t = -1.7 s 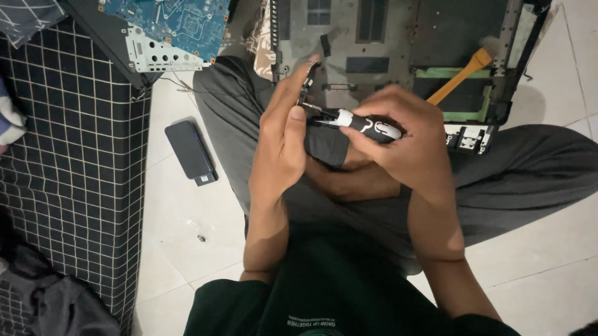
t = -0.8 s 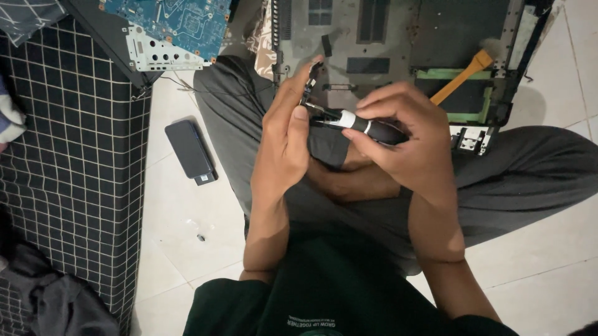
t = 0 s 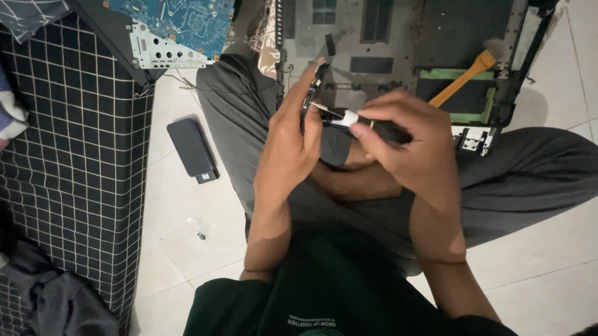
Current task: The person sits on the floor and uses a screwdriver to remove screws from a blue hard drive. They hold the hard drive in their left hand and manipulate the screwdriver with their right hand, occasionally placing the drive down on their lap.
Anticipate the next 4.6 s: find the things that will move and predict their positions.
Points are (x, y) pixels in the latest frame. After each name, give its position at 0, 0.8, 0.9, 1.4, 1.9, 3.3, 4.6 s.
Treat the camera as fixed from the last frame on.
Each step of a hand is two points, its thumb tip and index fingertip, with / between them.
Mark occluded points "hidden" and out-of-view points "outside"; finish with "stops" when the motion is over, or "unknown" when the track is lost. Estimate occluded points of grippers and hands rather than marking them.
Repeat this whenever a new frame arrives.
right hand: (351, 125)/(357, 118) (363, 121)/(355, 124) (351, 126)/(362, 120) (347, 128)/(364, 114) (365, 119)/(364, 106) (363, 126)/(368, 107) (345, 123)/(372, 108)

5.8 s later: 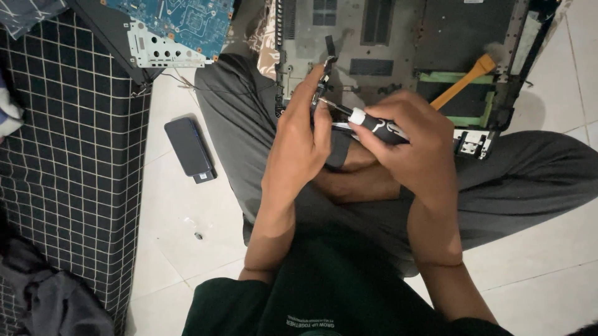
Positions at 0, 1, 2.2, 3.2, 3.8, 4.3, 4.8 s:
black and white screwdriver: (369, 121) (372, 123) (372, 124) (375, 126) (371, 128) (372, 142) (370, 132)
thin black and metal drive: (321, 90) (324, 91) (326, 93) (329, 95) (330, 95) (332, 96) (334, 101)
left hand: (320, 103)/(321, 67) (324, 103)/(330, 66) (326, 107)/(327, 71) (328, 108)/(333, 71) (330, 108)/(335, 71) (333, 108)/(337, 71) (335, 114)/(344, 76)
right hand: (352, 123)/(367, 115) (354, 124)/(371, 113) (364, 127)/(366, 110) (371, 125)/(372, 104) (366, 131)/(354, 104) (358, 138)/(337, 108) (361, 133)/(336, 109)

